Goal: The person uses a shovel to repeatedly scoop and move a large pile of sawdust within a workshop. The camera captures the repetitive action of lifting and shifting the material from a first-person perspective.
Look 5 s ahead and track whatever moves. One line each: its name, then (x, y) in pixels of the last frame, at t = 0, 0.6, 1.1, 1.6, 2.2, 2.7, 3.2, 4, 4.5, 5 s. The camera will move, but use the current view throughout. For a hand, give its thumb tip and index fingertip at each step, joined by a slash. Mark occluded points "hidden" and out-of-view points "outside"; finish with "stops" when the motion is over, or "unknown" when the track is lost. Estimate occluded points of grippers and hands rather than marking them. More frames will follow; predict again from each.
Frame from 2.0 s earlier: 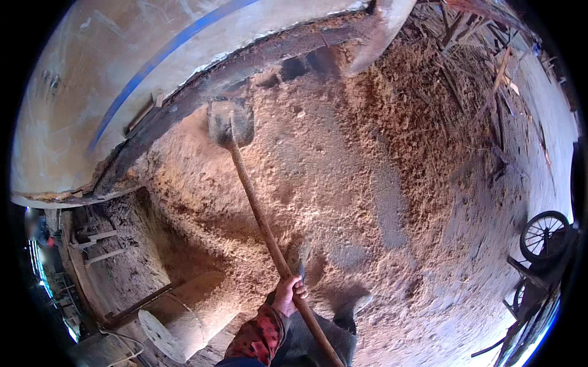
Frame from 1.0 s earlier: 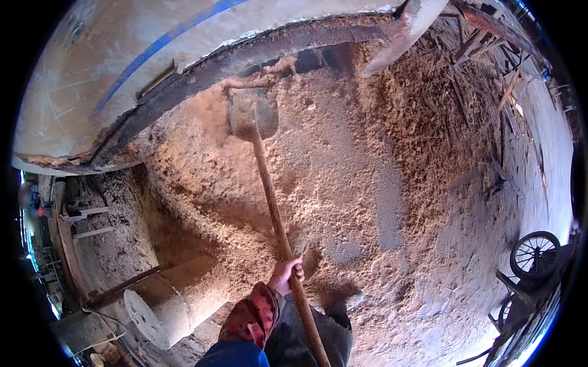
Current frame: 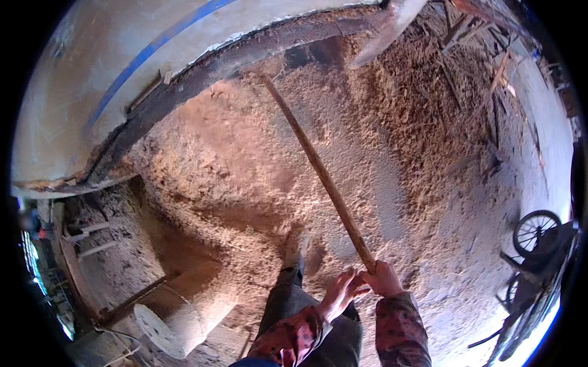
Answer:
wooden-handled shovel: (317, 165) (320, 178) (317, 216) (329, 231) (290, 163) (279, 215) (286, 225) (410, 271) (278, 205) (288, 222)
left hand: (351, 271)/(362, 273) (321, 304)/(325, 308) (320, 300)/(327, 307) (362, 300)/(361, 306) (310, 184)/(306, 190) (317, 277)/(315, 281) (311, 255)/(307, 261) (461, 305)/(459, 312) (302, 207)/(300, 214) (312, 234)/(311, 238)
right hand: (363, 275)/(372, 271) (350, 273)/(355, 270) (353, 356)/(357, 352) outside (327, 324)/(329, 321) outside outside outside (403, 332)/(416, 330) (379, 319)/(386, 320)

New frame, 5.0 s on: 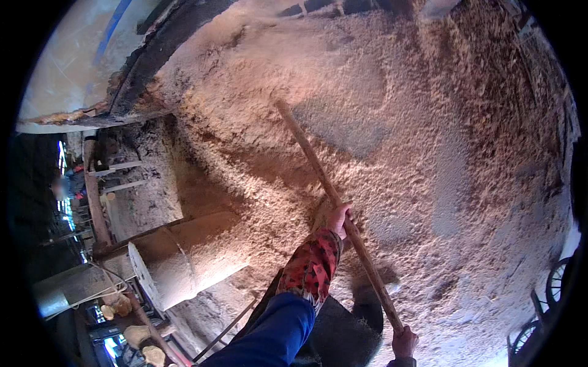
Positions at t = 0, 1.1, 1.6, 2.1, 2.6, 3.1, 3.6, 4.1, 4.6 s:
wooden-handled shovel: (324, 182) (315, 208) (305, 107) (328, 115) (349, 225) (335, 143) (328, 131) (310, 171) (391, 273)
left hand: (351, 203)/(348, 208) (340, 277)/(334, 280) (328, 132)/(322, 140) (351, 154)/(345, 161) (383, 354)/(378, 353) (361, 216)/(355, 221) (348, 177)/(342, 184) (333, 239)/(332, 244) (427, 336)/(417, 340)
right hand: (395, 331)/(402, 335) outside (334, 334)/(341, 334) (326, 334)/(335, 330) outside (338, 355)/(343, 357) (324, 337)/(331, 338) outside unknown

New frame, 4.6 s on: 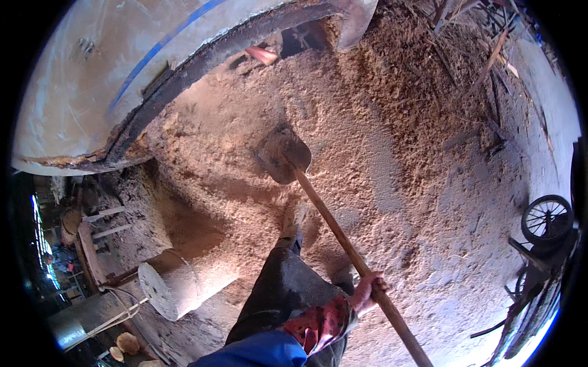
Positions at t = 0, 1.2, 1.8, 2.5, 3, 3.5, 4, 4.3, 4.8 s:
wooden-handled shovel: (338, 234) (289, 188) (296, 208) (273, 141) (286, 144) (279, 204) (317, 218) (279, 165) (293, 167)
left hand: (383, 273)/(376, 278) (308, 199)/(308, 203) (330, 261)/(332, 268) (290, 156)/(287, 161) (307, 178)/(304, 181) (306, 246)/(303, 249) (358, 268)/(360, 276) (307, 188)/(307, 195) (319, 194)/(319, 200)
right hand: outside (354, 282)/(360, 284) (367, 364)/(368, 366) (307, 270)/(314, 272) (319, 280)/(326, 280) (342, 356)/(346, 352) outside (368, 306)/(374, 307) (367, 268)/(368, 269)

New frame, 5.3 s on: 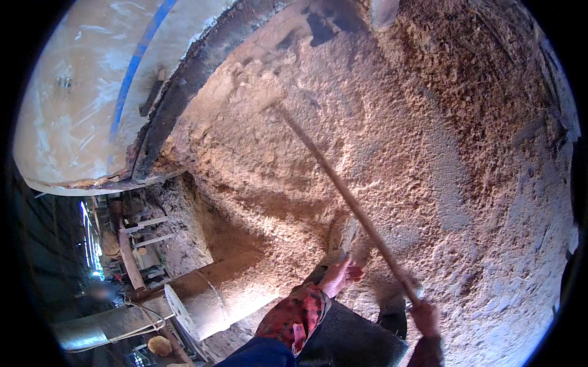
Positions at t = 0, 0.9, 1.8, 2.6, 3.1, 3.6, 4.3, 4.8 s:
wooden-handled shovel: (338, 183) (303, 179) (358, 248) (322, 172) (333, 186) (332, 216) (299, 166) (274, 147)
left hand: (347, 256)/(357, 263) (336, 229)/(332, 235) (404, 314)/(398, 320) (352, 184)/(350, 190) (348, 247)/(353, 253) (355, 263)/(364, 268) (329, 214)/(325, 220) (294, 172)/(291, 177)
right hand: (409, 311)/(420, 311) (357, 358)/(360, 362) unknown

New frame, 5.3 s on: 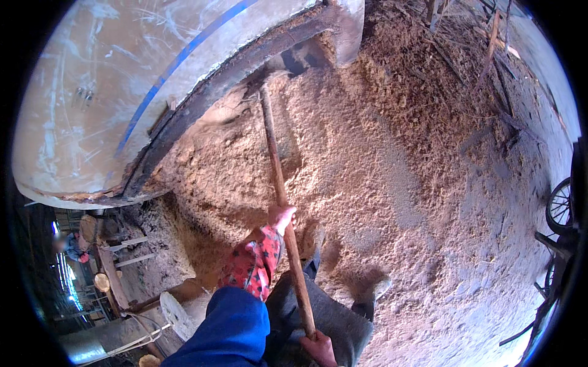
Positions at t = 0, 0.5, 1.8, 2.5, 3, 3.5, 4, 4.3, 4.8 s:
wooden-handled shovel: (279, 188) (308, 205) (270, 202) (283, 216) (292, 177) (282, 163) (300, 182) (285, 187) (253, 160)
left hand: (295, 207)/(293, 213) (337, 268)/(333, 272) (294, 233)/(291, 236) (315, 255)/(314, 260) (326, 195)/(324, 202) (306, 169)/(309, 174) (332, 221)/(329, 223) (305, 220)/(305, 224) (262, 183)/(268, 188)
right hand: (303, 337)/(306, 336) outside (324, 362)/(326, 360) outside (368, 303)/(376, 279) (340, 281)/(344, 248) (349, 287)/(356, 279) (320, 313)/(330, 290) (245, 308)/(249, 271)

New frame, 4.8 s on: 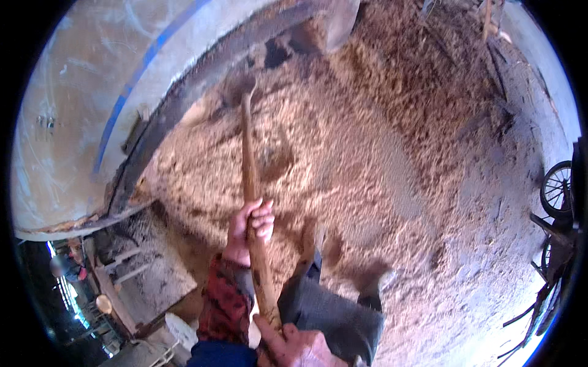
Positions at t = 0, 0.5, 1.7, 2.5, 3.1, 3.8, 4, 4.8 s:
wooden-handled shovel: (250, 179) (306, 184) (218, 180) (302, 187) (306, 184) (315, 187) (297, 194) (309, 183)
left hand: (261, 198)/(268, 204) (332, 206)/(332, 209) (219, 202)/(234, 202) (330, 213)/(326, 217) (339, 218)/(336, 220) (344, 217)/(347, 217) (315, 225)/(318, 228) (328, 249)/(325, 251)
right hand: (272, 351)/(271, 317) (370, 298)/(375, 275) (200, 351)/(188, 332) (355, 293)/(362, 274) (364, 281)/(369, 269) (370, 285)/(374, 280) (348, 320)/(347, 310) (367, 280)/(373, 275)

